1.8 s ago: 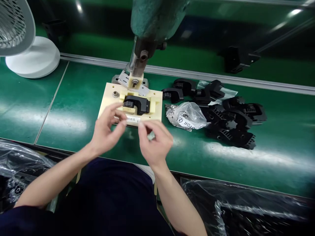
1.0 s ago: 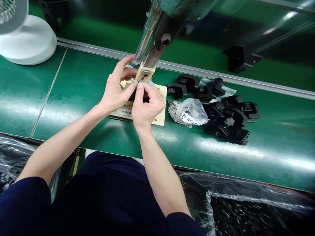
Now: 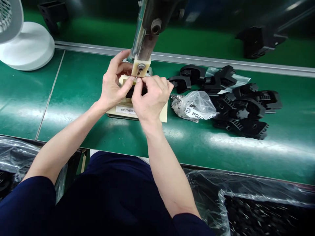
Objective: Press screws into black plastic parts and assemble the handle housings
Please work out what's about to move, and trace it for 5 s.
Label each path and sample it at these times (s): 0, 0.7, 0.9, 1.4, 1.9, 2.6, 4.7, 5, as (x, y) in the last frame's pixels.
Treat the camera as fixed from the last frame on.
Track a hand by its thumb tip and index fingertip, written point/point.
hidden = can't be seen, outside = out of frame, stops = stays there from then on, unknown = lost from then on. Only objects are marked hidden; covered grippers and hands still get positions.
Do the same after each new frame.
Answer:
steel press lever with red grip: hidden hidden hidden hidden hidden hidden (227, 72) (247, 83)
left hand: (137, 78)/(129, 45) (136, 77)/(131, 46) (136, 77)/(130, 44) (136, 77)/(126, 38) (137, 75)/(129, 40) (136, 75)/(126, 41) (111, 91)/(106, 64) (91, 116)/(86, 99)
right hand: (138, 75)/(135, 82) (139, 74)/(138, 84) (139, 73)/(139, 83) (138, 71)/(138, 82) (138, 71)/(138, 80) (138, 71)/(137, 82) (159, 160)/(150, 165) (160, 157)/(151, 156)

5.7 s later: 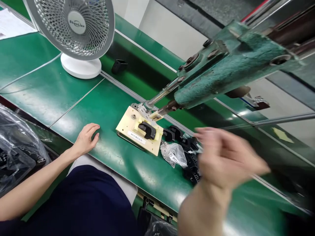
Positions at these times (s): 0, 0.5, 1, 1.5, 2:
black plastic handle housing: (148, 130) (154, 132) (126, 168) (121, 172) (114, 172)
small silver metal badge: hidden hidden (120, 161) (117, 169) hidden
left hand: (97, 133)/(101, 129) (109, 141)/(110, 134) (120, 172)/(122, 147) (116, 184)/(115, 147) (115, 172)/(111, 139)
right hand: (180, 132)/(180, 127) (149, 139)/(156, 126) (128, 173)/(126, 177) (117, 182)/(124, 181) (122, 158)/(121, 141)

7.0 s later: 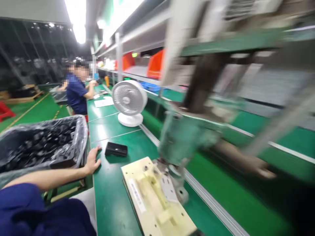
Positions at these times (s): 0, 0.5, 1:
left hand: (106, 152)/(106, 145) (100, 157)/(103, 144) (95, 154)/(102, 148)

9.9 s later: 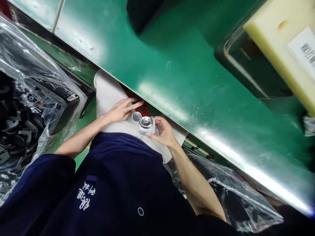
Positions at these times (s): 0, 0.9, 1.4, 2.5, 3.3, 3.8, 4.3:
white dispenser bottle with metal lid: (147, 126) (159, 131) (160, 131) (160, 129) (157, 130) (158, 131) (160, 132)
left hand: (128, 111)/(141, 104) (141, 115)/(148, 114) (141, 115)/(143, 117) (141, 115)/(145, 117) (141, 115)/(140, 118) (140, 114)/(146, 115) (139, 113)/(143, 115)
right hand: (144, 135)/(148, 121) (158, 134)/(155, 125) (160, 131)/(153, 122) (160, 126)/(154, 119) (156, 131)/(154, 122) unknown

